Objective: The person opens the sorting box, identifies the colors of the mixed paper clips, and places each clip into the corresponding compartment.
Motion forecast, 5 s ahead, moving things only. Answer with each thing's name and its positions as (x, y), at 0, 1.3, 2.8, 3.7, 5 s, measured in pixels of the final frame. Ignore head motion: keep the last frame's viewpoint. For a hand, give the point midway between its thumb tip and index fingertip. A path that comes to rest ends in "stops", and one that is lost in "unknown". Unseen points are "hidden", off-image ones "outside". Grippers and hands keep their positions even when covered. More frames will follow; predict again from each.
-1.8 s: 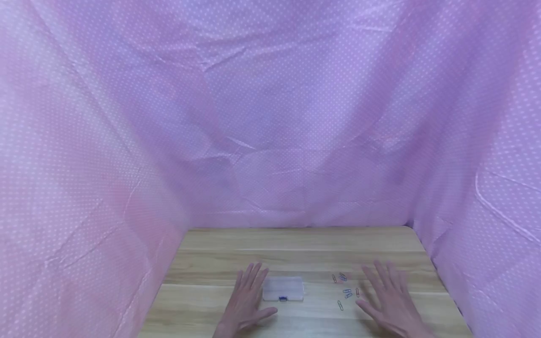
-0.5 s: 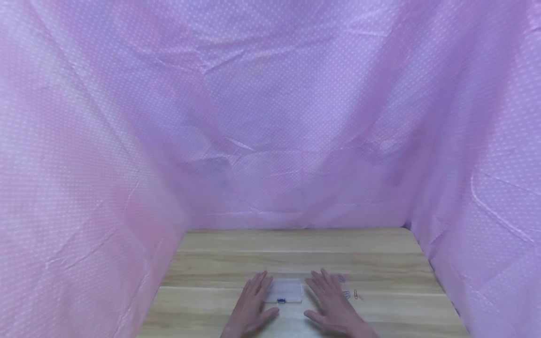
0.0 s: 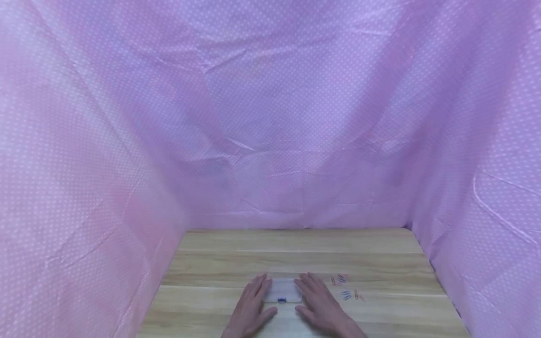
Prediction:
right hand: (295, 297) (294, 296) (283, 296) stops

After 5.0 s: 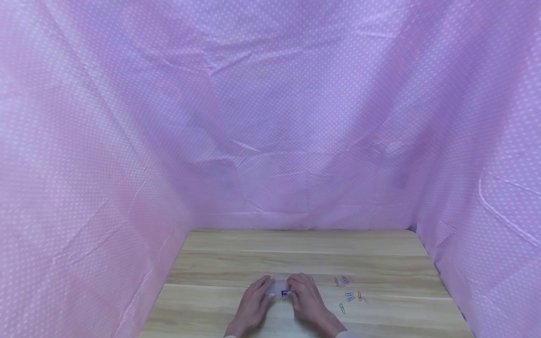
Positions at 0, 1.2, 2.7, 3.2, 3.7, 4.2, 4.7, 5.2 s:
right hand: (286, 297) (287, 298) (286, 317) (297, 301) (297, 298) (298, 296) (300, 294) (302, 292)

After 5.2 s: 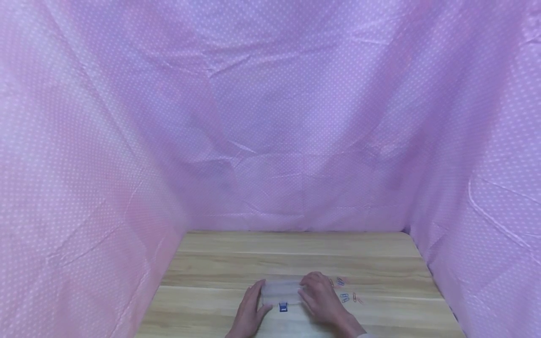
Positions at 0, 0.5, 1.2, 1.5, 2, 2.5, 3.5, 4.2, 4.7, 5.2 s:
right hand: (298, 293) (298, 287) (299, 280) (299, 276) (301, 276) (299, 283) (297, 292) (297, 292) (297, 293) (302, 291)

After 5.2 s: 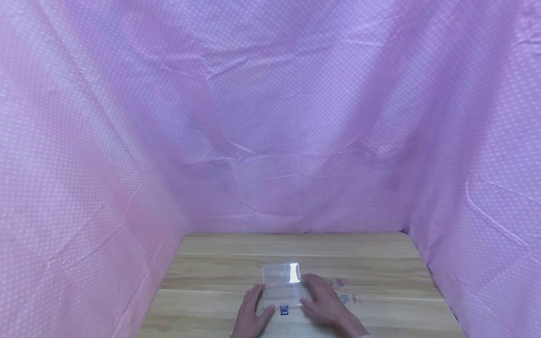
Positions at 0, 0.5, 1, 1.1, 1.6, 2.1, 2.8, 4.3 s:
right hand: (301, 292) (323, 293) (339, 296) (342, 297) (351, 300) (351, 300) (351, 303) (348, 298)

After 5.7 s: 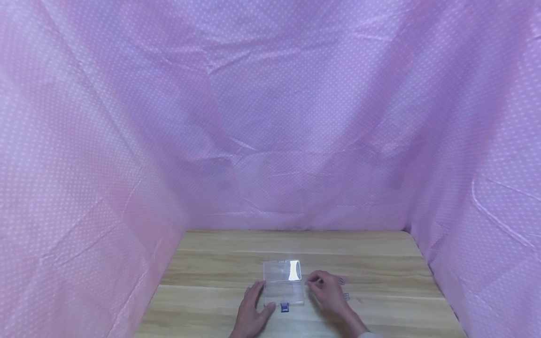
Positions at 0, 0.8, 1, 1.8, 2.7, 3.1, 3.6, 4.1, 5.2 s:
red paper clip: (307, 283) (300, 283) (299, 284) (298, 289) stops
right hand: (306, 287) (298, 288) (298, 288) (299, 286) (325, 286) (330, 285) stops

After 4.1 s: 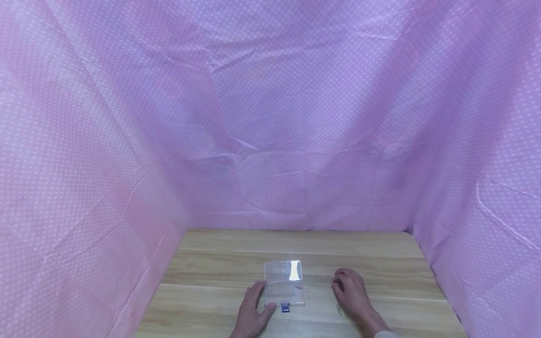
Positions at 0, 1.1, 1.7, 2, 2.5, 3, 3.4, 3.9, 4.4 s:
red paper clip: (334, 281) (332, 282) (333, 281) (333, 281) (330, 280) (323, 282) (317, 281) (308, 281) (302, 283)
right hand: (331, 287) (332, 288) (333, 284) (333, 284) (331, 284) (323, 286) (316, 286) (307, 287) (299, 289)

